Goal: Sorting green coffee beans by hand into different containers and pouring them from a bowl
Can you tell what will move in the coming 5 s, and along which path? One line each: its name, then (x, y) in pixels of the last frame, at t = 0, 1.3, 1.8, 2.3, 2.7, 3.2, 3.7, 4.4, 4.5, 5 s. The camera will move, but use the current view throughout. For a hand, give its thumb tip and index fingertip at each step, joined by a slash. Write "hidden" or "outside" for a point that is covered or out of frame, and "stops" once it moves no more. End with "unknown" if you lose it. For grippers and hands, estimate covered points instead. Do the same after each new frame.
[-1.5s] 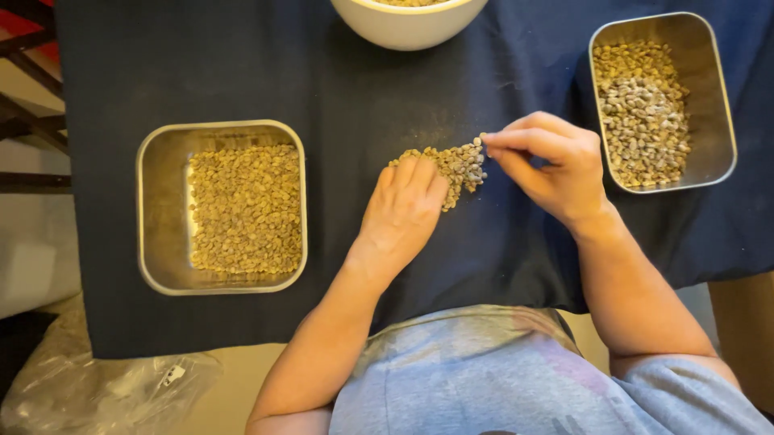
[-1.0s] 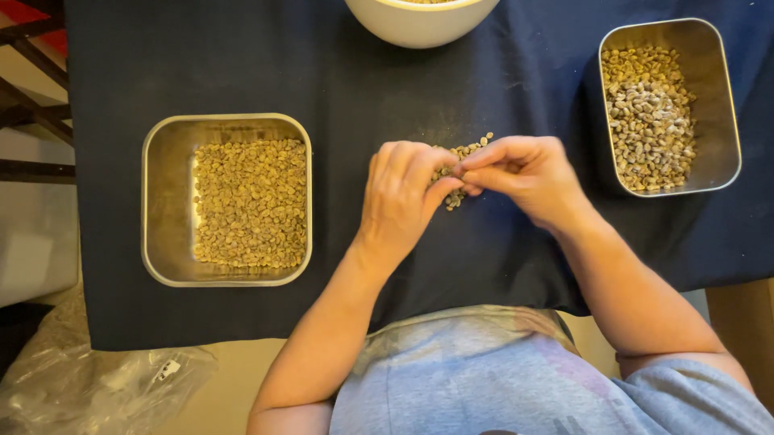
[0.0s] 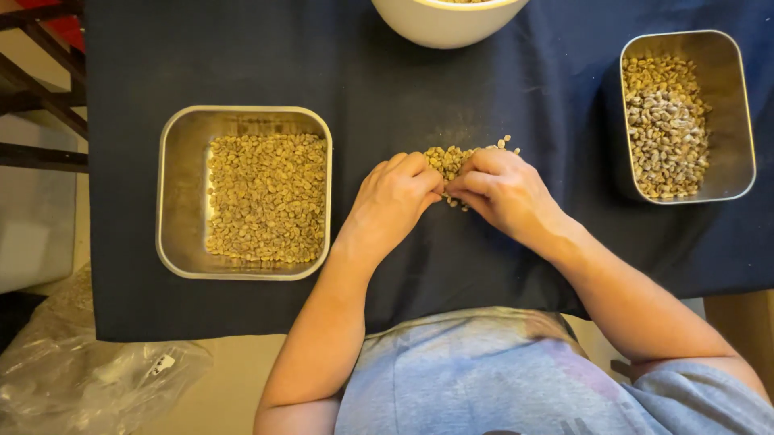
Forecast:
left hand: (439, 201)/(429, 193) (441, 205)/(430, 196) (440, 197)/(437, 189) (453, 186)/(454, 186) (415, 160)/(429, 163) (427, 160)/(440, 165) (442, 163)/(455, 161) (439, 167)/(452, 157) (434, 169)/(447, 161) (400, 159)/(410, 146)
right hand: (456, 190)/(459, 188) (451, 193)/(463, 194) (663, 108)/(662, 109) (684, 128)/(694, 122) (533, 147)/(527, 140) (501, 159)/(502, 154) (494, 162)/(489, 155) (628, 97)/(623, 93) (677, 102)/(668, 92) (508, 171)/(508, 167)

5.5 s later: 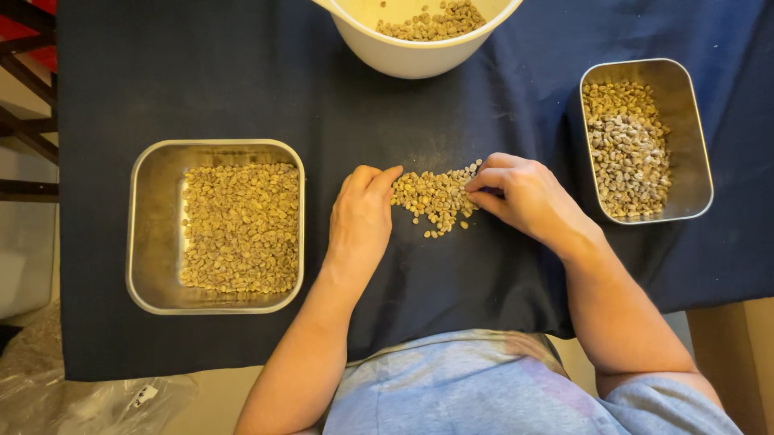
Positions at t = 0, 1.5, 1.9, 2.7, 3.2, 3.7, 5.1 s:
small pile of green coffee beans: (434, 197) (434, 197) (434, 197) (434, 197) (434, 197) (452, 200) (456, 197)
left hand: (390, 187)/(399, 172) (400, 190)/(417, 181) (400, 194)/(416, 181) (399, 196)/(419, 175) (418, 199)/(441, 189) (432, 199)/(452, 198) (459, 208)/(447, 201)
right hand: (472, 200)/(473, 194) (491, 186)/(493, 180) (491, 190)/(501, 187) (574, 129)/(563, 122) (479, 194)/(480, 188) (469, 201)/(473, 196) (479, 189)/(479, 187)

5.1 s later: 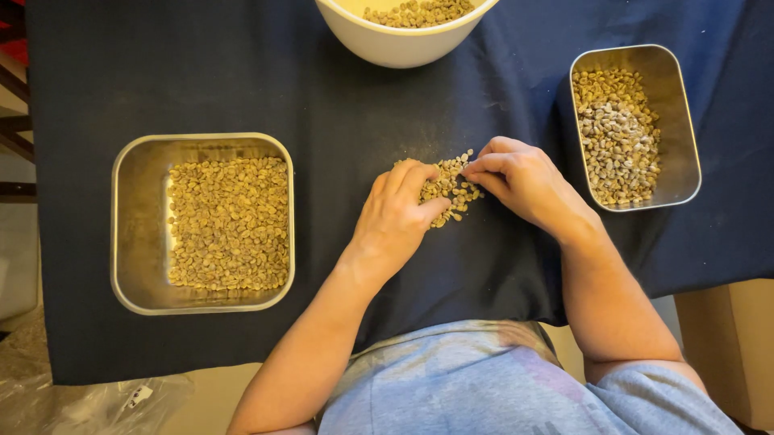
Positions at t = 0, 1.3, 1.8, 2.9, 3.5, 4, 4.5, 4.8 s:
left hand: (450, 198)/(438, 192) (388, 185)/(410, 175) (394, 181)/(411, 177) (402, 201)/(399, 203) (409, 202)/(406, 208) (444, 189)/(437, 189) (434, 214)/(429, 213) (424, 212)/(420, 212)
right hand: (469, 179)/(470, 177) (602, 108)/(607, 105) (461, 184)/(466, 179) (645, 95)/(651, 97) (485, 154)/(483, 148) (445, 192)/(443, 175) unknown

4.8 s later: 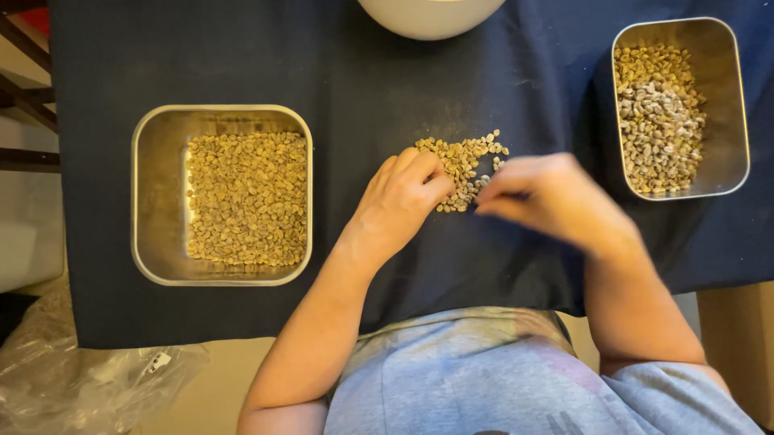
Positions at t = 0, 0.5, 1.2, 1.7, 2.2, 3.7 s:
left hand: (442, 195)/(437, 194) (453, 206)/(443, 199) (466, 176)/(461, 177) (454, 175)/(450, 175) (466, 207)/(461, 200) (430, 188)/(422, 181)
right hand: (485, 205)/(486, 203) (464, 219)/(469, 215) (484, 173)/(489, 170) (559, 119)/(555, 122) (579, 120)/(580, 116) (465, 198)/(474, 199)

